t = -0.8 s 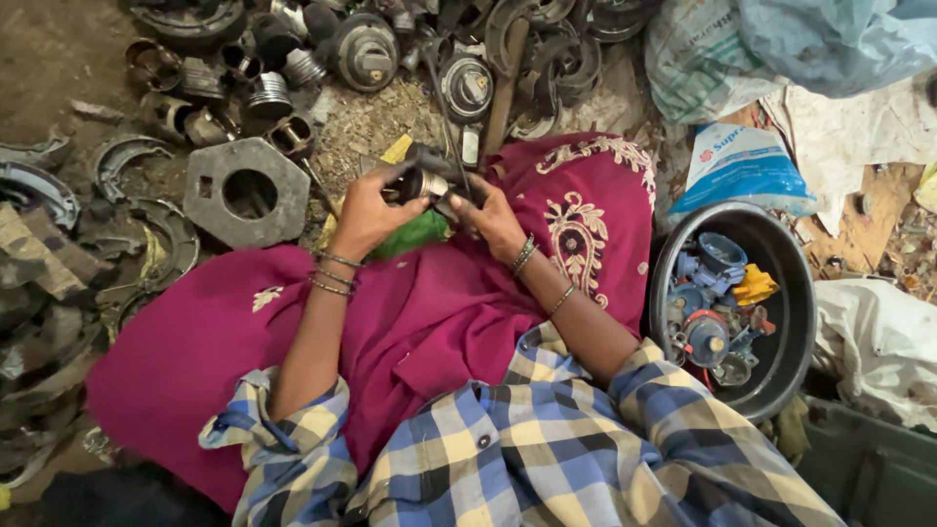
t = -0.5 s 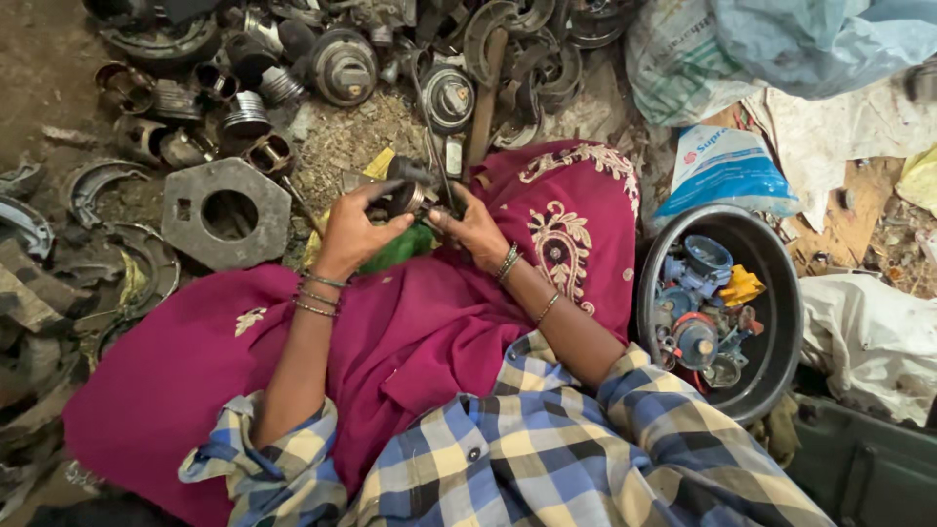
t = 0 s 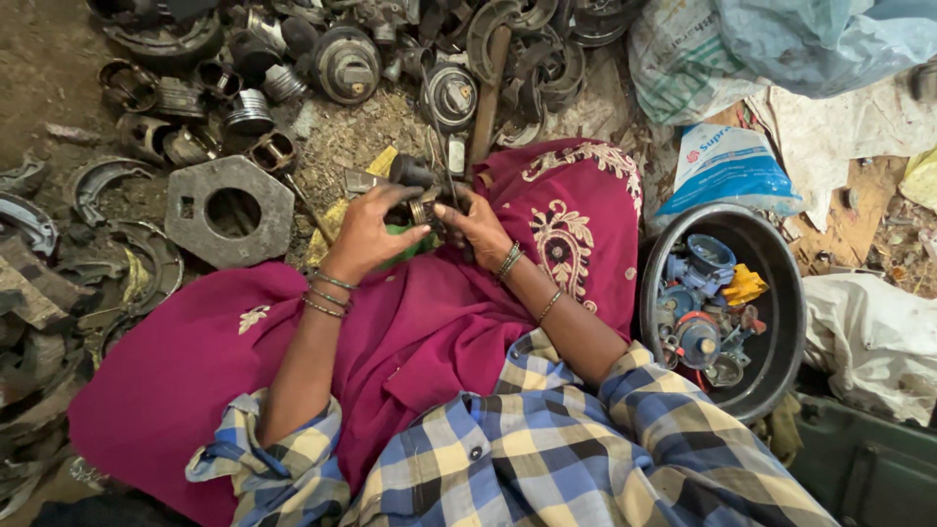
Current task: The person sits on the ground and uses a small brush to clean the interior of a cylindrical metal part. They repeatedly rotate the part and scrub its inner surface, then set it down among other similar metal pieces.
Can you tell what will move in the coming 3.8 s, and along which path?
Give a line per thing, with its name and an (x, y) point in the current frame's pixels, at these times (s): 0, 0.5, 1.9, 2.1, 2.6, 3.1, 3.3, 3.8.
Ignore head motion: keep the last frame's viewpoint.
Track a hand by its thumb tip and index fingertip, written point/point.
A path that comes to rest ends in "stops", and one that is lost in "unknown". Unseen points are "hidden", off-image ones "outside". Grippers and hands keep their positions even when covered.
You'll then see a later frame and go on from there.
cylindrical metal piston: (425, 211) (425, 212) (370, 188) (341, 171) (329, 162) (313, 161) (312, 161) (310, 153)
thin metal rod tool with dark handle: (447, 164) (450, 156) (463, 144) (439, 167) (427, 162) (420, 161) stops
left hand: (425, 231)/(416, 189) (424, 234)/(414, 191) (397, 203)/(384, 180) (371, 184)/(351, 157) (351, 166)/(334, 149) (329, 154)/(319, 143) (322, 151)/(315, 142) (335, 157)/(317, 140)
right hand: (437, 209)/(434, 196) (436, 212)/(434, 195) (456, 189)/(449, 171) (449, 198)/(440, 180) (434, 201)/(431, 185) (430, 201)/(426, 187) stops

